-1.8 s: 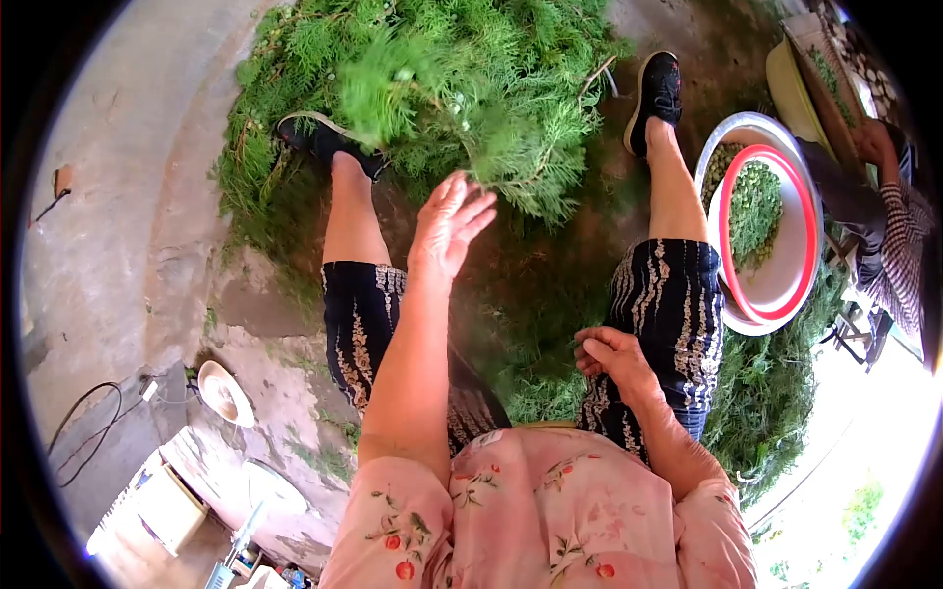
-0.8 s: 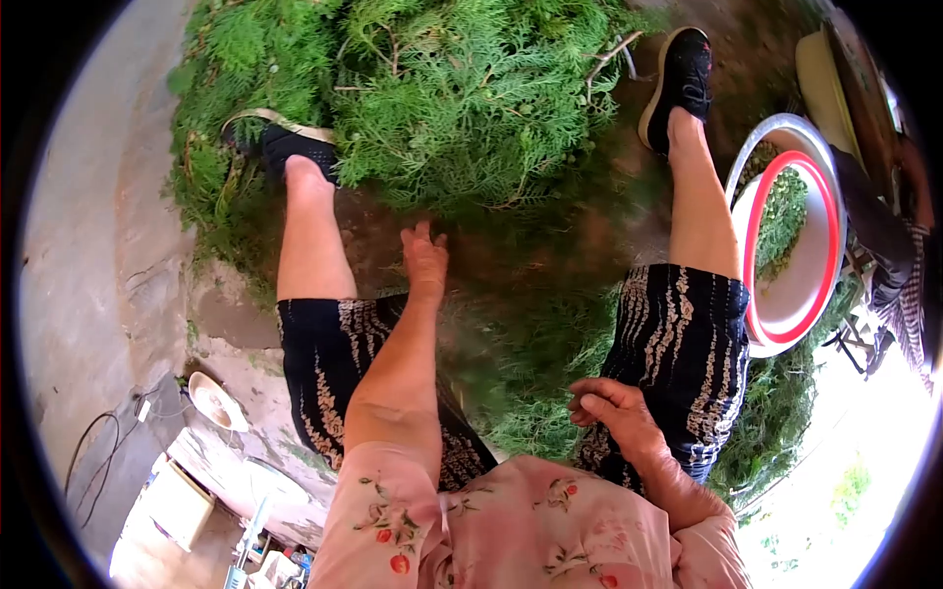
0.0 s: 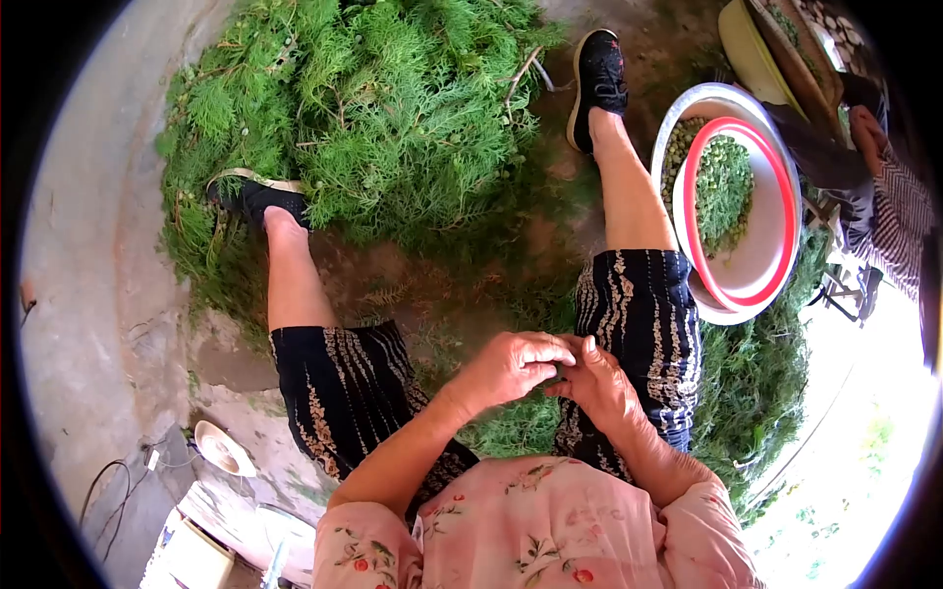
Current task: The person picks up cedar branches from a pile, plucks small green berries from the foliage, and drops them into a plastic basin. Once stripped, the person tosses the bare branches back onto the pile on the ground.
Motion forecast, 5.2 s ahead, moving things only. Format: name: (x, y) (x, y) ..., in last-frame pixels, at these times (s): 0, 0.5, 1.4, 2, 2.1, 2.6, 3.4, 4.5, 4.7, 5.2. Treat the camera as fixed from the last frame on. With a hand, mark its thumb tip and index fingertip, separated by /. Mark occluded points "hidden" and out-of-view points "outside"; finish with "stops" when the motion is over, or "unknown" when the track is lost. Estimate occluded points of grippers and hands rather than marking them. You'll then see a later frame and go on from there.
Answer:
small cedar sprig: hidden hidden (520, 255) (544, 414) (543, 434) (526, 496) (532, 527) (535, 501) (537, 493) (541, 484)
left hand: (553, 371)/(570, 358) (497, 276)/(504, 254) (516, 259)/(518, 252) (526, 443)/(538, 435) (521, 463)/(526, 452) (530, 522)/(537, 513) (544, 537)/(544, 532) (536, 516)/(531, 516) (537, 511)/(532, 511) (541, 499)/(532, 500)
right hand: (592, 336)/(555, 338) (577, 360)/(557, 365) (572, 362)/(555, 362) (543, 437)/(540, 424) (546, 450)/(541, 438) (544, 499)/(532, 489) (552, 520)/(539, 518) (542, 498)/(534, 497) (543, 491)/(534, 487) (555, 493)/(553, 483)

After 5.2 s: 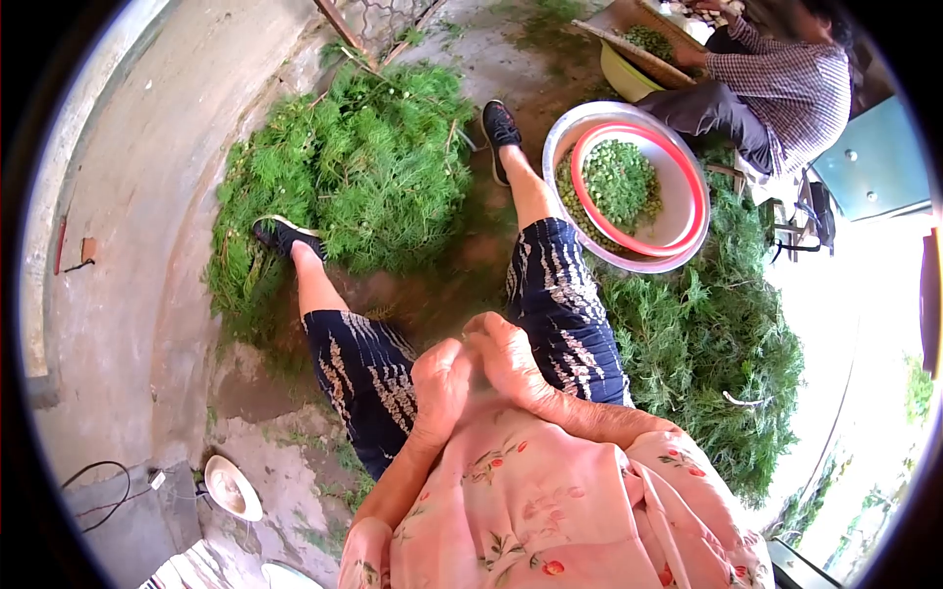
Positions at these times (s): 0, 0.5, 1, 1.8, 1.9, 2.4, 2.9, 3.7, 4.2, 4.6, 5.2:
fan-shaped cedar branch: hidden hidden hidden hidden hidden hidden (436, 232) (416, 276) (429, 292) (432, 311) (450, 313)
left hand: (468, 353)/(462, 356) (471, 358)/(472, 345) (482, 381)/(485, 364) (451, 326)/(450, 315) (437, 305)/(431, 289) (423, 267)/(425, 251) (422, 247)/(418, 239) (435, 309)/(441, 318) (440, 328)/(433, 344) (456, 342)/(458, 347) (458, 346)/(451, 364)
right hand: (475, 337)/(472, 331) (614, 230)/(608, 229) (671, 207)/(666, 200) (506, 274)/(499, 270) (491, 297)/(485, 295) (487, 275)/(482, 279) (489, 278)/(482, 279) (428, 299)/(440, 272) (468, 284)/(465, 294) (441, 337)/(454, 290) (451, 311)/(467, 312)

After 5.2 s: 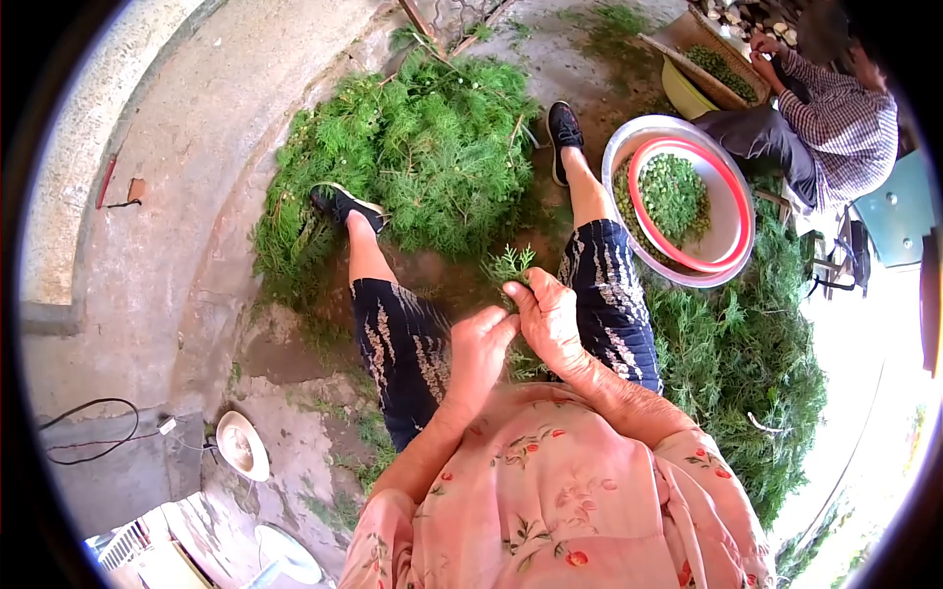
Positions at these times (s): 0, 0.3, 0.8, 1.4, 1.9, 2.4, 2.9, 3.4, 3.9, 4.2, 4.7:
fan-shaped cedar branch: (510, 287) (505, 306) (500, 281) (515, 270) (526, 311) (505, 294) (472, 264) (489, 271) (525, 264) (524, 276) (500, 284)
left hand: (514, 320)/(504, 337) (477, 311)/(476, 332) (472, 303)/(480, 315) (495, 315)/(491, 332) (491, 323)/(496, 338) (456, 304)/(468, 316) (427, 291)/(444, 297) (449, 311)/(451, 311) (478, 325)/(473, 313) (499, 318)/(500, 309) (500, 317)/(496, 313)
right hand: (511, 286)/(526, 289) (574, 235)/(574, 246) (508, 300)/(501, 304) (522, 270)/(532, 285) (596, 236)/(596, 249) (726, 197)/(716, 192) (576, 281)/(567, 304) (510, 317)/(507, 319) (524, 318)/(521, 309) (523, 335)/(516, 322) (521, 361)/(510, 338)

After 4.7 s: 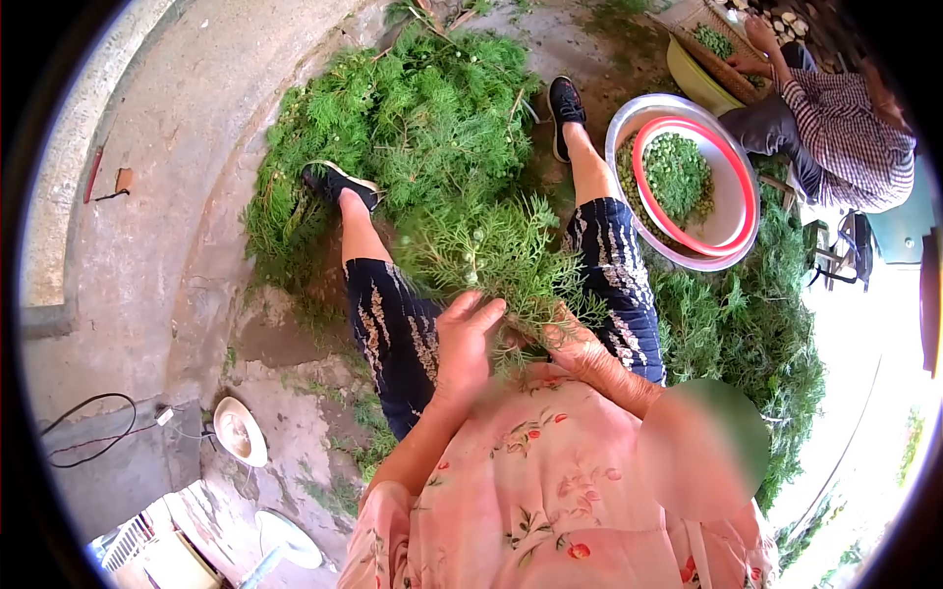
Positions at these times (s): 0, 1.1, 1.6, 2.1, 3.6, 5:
fan-shaped cedar branch: (501, 265) (475, 247) (481, 248) (487, 265) (512, 291) (513, 293)
left hand: (501, 301)/(497, 295) (487, 301)/(485, 302) (497, 309)/(496, 319) (478, 298)/(479, 296) (485, 301)/(499, 305) (490, 301)/(499, 309)
right hand: (523, 347)/(511, 322) (515, 311)/(513, 294) (503, 301)/(507, 291) (518, 298)/(511, 293) (516, 297)/(506, 292) (519, 299)/(519, 299)

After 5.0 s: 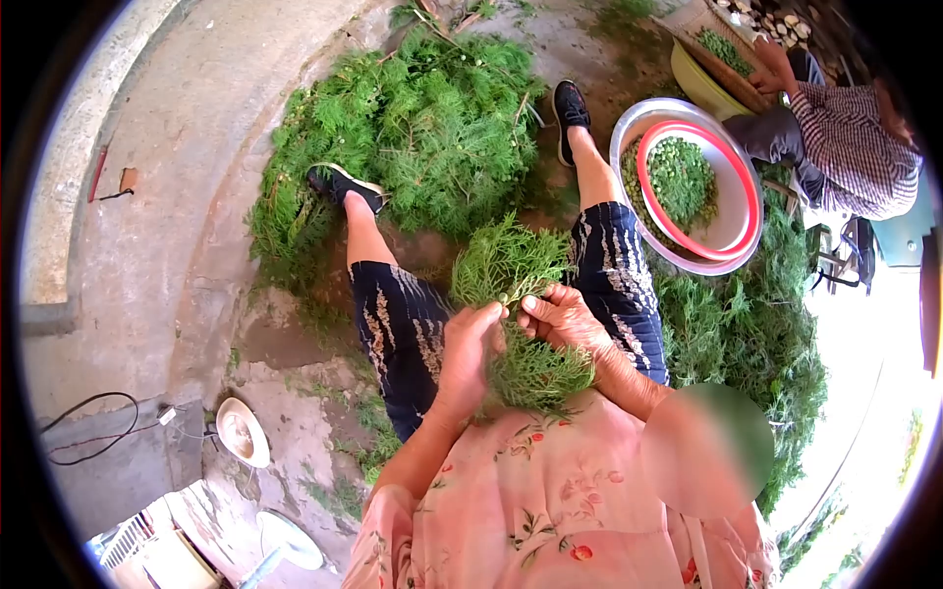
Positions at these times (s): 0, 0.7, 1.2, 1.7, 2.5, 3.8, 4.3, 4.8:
fan-shaped cedar branch: (519, 297) (525, 307) (529, 305) (502, 291) (484, 278) (509, 269) (505, 273) (528, 294)
left hand: (496, 305)/(505, 313) (499, 306)/(507, 315) (503, 310)/(511, 319) (476, 300)/(483, 304) (474, 296)/(481, 287) (514, 308)/(511, 301) (521, 309)/(526, 315) (517, 315)/(520, 321)
right hand: (524, 303)/(524, 303) (526, 306)/(518, 286) (515, 312)/(511, 301) (680, 212)/(673, 213) (727, 221)/(719, 218) (519, 316)/(519, 316) (520, 301)/(530, 263) (556, 260)/(555, 257)

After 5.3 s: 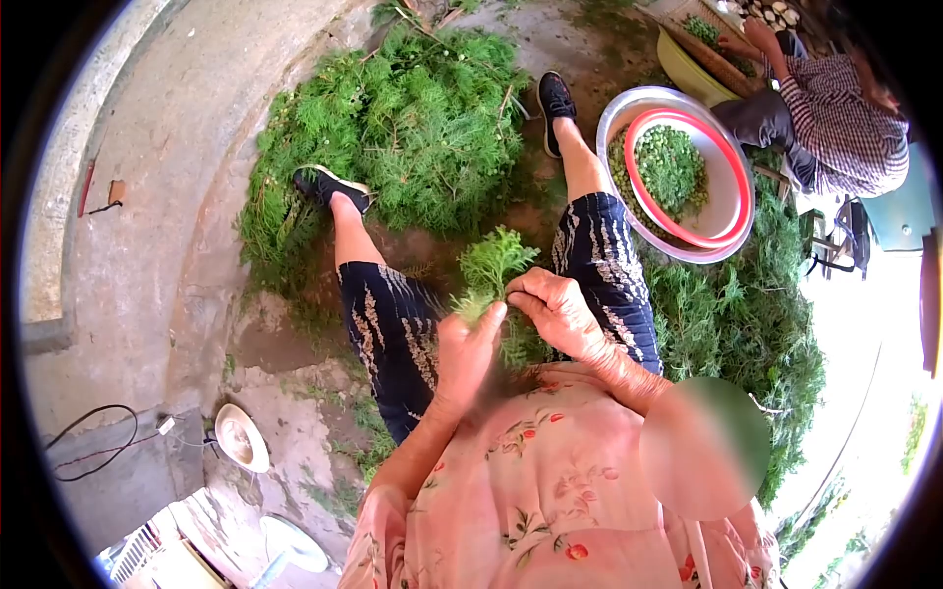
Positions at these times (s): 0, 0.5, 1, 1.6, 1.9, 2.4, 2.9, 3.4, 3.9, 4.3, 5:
fan-shaped cedar branch: (495, 283) (493, 286) (491, 292) (484, 292) (485, 287) (491, 270) (487, 279) (455, 322) (449, 332) (460, 330) (455, 345)
left hand: (499, 306)/(500, 317) (502, 305)/(500, 315) (482, 296)/(484, 302) (459, 271)/(466, 277) (479, 286)/(479, 293) (490, 290)/(488, 297) (496, 293)/(491, 284) (499, 315)/(495, 310) (502, 316)/(502, 309) (521, 307)/(520, 304) (515, 327)/(505, 333)
right hand: (514, 299)/(513, 291) (513, 285)/(515, 280) (512, 287)/(513, 300) (528, 316)/(533, 338) (536, 262)/(526, 272) (492, 337)/(504, 335) (510, 311)/(516, 309) (520, 312)/(519, 304) (520, 327)/(521, 328) (543, 357)/(527, 319) (531, 317)/(530, 318)

